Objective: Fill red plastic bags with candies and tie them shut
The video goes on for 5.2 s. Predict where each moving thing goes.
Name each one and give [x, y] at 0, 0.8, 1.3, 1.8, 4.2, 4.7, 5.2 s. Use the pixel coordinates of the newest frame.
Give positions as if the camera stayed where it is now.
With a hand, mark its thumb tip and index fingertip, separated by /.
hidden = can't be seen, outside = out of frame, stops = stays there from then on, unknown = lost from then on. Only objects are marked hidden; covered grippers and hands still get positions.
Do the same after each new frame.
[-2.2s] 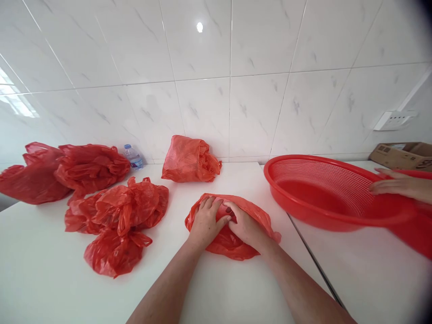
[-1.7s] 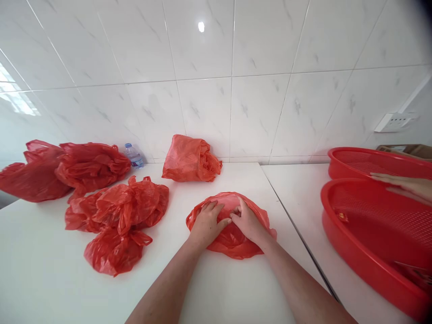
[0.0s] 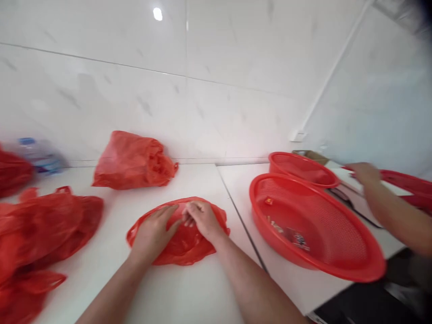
red plastic bag for candies: [179, 232] [180, 231] [185, 223] [192, 221] [180, 220] stops
handful of red wrapped candies: [294, 238] [294, 238] [282, 235] [271, 232] [158, 228] stops
left hand: [177, 221]/[178, 207] [155, 208]/[151, 206] [160, 207]/[162, 207] [159, 213]/[162, 203] [133, 206]/[134, 198] [140, 208]/[142, 197] [142, 210]/[144, 198]
right hand: [190, 202]/[187, 215] [302, 236]/[295, 224] unknown

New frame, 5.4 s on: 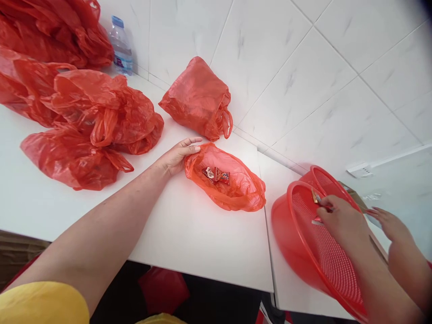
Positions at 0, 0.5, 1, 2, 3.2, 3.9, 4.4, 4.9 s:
red plastic bag for candies: [225, 178] [220, 180] [222, 181] [227, 185] [228, 187] [230, 188] [227, 189] [225, 188]
handful of red wrapped candies: [217, 176] [217, 176] [217, 176] [226, 174] [228, 175] [234, 177] [222, 180] [222, 172]
small bunch of red wrapped candies: [319, 203] [226, 175] [225, 177] [247, 174] [209, 160] [223, 167] hidden hidden
left hand: [201, 150]/[202, 141] [201, 151]/[202, 141] [201, 150]/[201, 141] [219, 181]/[227, 166] [221, 163]/[214, 159] [223, 187]/[235, 184] [212, 174]/[220, 167] [212, 169]/[215, 169]
right hand: [319, 209]/[318, 208] [233, 181]/[226, 181] [221, 182]/[230, 164] [253, 174]/[250, 170] [229, 182]/[226, 170] [245, 174]/[240, 171] [230, 181]/[228, 182] [238, 177]/[233, 173]

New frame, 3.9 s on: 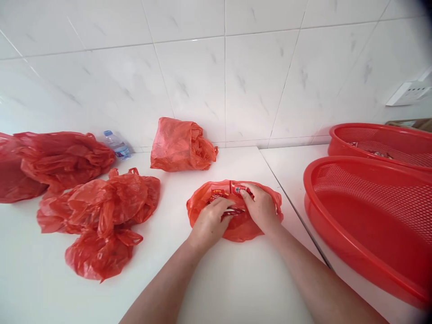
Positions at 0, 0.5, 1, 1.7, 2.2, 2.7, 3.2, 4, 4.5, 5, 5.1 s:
red plastic bag for candies: [235, 212] [233, 215] [230, 216] [232, 213] [230, 208] [224, 197] [227, 195] [240, 209] [237, 222] [239, 235] [238, 238]
handful of red wrapped candies: [233, 200] [222, 208] [219, 200] [219, 205] [221, 203] hidden hidden hidden [232, 214] [232, 221] [232, 222]
small bunch of red wrapped candies: [219, 193] hidden hidden [234, 200] [234, 199] hidden hidden hidden hidden hidden hidden
left hand: [227, 215]/[237, 206] [213, 206]/[218, 195] [211, 201]/[215, 199] [208, 195]/[211, 188] [197, 194]/[195, 192] [179, 186]/[178, 188] [175, 185]/[180, 180] [195, 193]/[198, 193] [193, 192]/[199, 186] [226, 210]/[219, 183] [226, 213]/[228, 186]
right hand: [244, 190]/[239, 187] [228, 207]/[229, 208] [233, 199]/[229, 196] [235, 197]/[233, 190] [264, 193]/[264, 184] [267, 181]/[269, 180] [289, 174]/[273, 180] [290, 172]/[290, 180] [275, 174]/[264, 187] [237, 198]/[228, 189] [228, 211]/[222, 196]

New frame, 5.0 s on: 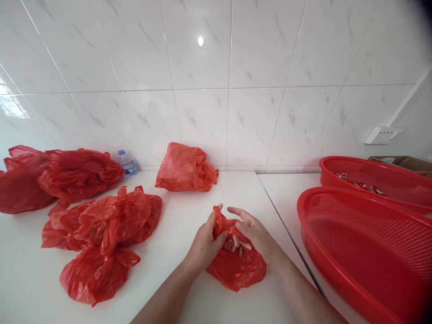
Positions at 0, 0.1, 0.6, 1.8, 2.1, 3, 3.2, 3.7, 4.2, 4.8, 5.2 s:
red plastic bag for candies: [236, 259] [236, 263] [236, 261] [237, 255] [237, 253] [241, 231] [239, 236] [192, 229] [142, 232] hidden hidden
tied red bag of candies: [105, 221] [105, 221] [105, 221] [105, 221] [105, 221] [105, 221] [105, 221] [105, 221] [114, 217] hidden hidden
left hand: [225, 233]/[220, 206] [225, 236]/[228, 209] [227, 236]/[235, 221] [222, 233]/[226, 235] [221, 231]/[225, 233] [203, 218]/[206, 212] [224, 235]/[219, 209] [188, 218]/[187, 215] [142, 222]/[141, 211] outside unknown
right hand: [235, 221]/[228, 212] [228, 233]/[222, 218] [233, 217]/[231, 226] [240, 230]/[241, 227] [241, 222]/[243, 221] [260, 212]/[259, 210] [244, 217]/[242, 216] [240, 220]/[238, 220] [240, 222]/[238, 221] [240, 226]/[238, 224] [239, 227]/[238, 225]

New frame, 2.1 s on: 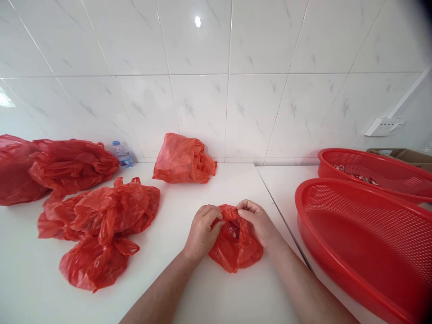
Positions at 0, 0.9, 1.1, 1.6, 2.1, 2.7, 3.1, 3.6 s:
red plastic bag for candies: [235, 241] [238, 221] [237, 225] [190, 219] [139, 222] hidden hidden hidden
tied red bag of candies: [95, 263] [95, 263] [95, 263] [95, 263] [95, 263] [95, 263] [95, 263] [105, 267]
left hand: [219, 221]/[223, 223] [201, 208]/[204, 203] [222, 225]/[217, 199] [186, 209]/[185, 206] [139, 212]/[138, 202] outside unknown
right hand: [239, 212]/[241, 211] [258, 203]/[257, 201] [242, 207]/[240, 206] [238, 210]/[236, 210] [238, 212]/[236, 212] [237, 216]/[236, 214] stops

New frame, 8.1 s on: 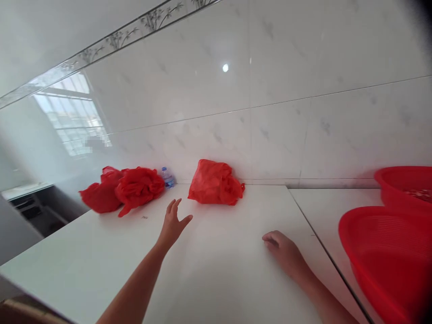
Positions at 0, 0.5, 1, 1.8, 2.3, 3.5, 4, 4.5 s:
crumpled empty red plastic bag: hidden hidden [237, 188] [248, 185] [272, 191] [297, 205] [290, 213] [249, 216]
crumpled empty red plastic bag: hidden hidden hidden hidden hidden [249, 214] [256, 209] [276, 207]
left hand: [190, 215]/[181, 199] [219, 200]/[199, 188] [219, 198]/[199, 186] [214, 197]/[202, 189] [214, 197]/[201, 189] [238, 223]/[237, 222] [262, 227]/[250, 205] unknown
right hand: [269, 242]/[264, 242] [253, 217]/[249, 213] [237, 190]/[243, 181] [250, 186]/[253, 186] [271, 193]/[277, 188] [304, 225]/[295, 225] [270, 231]/[266, 225] [262, 233]/[261, 252]

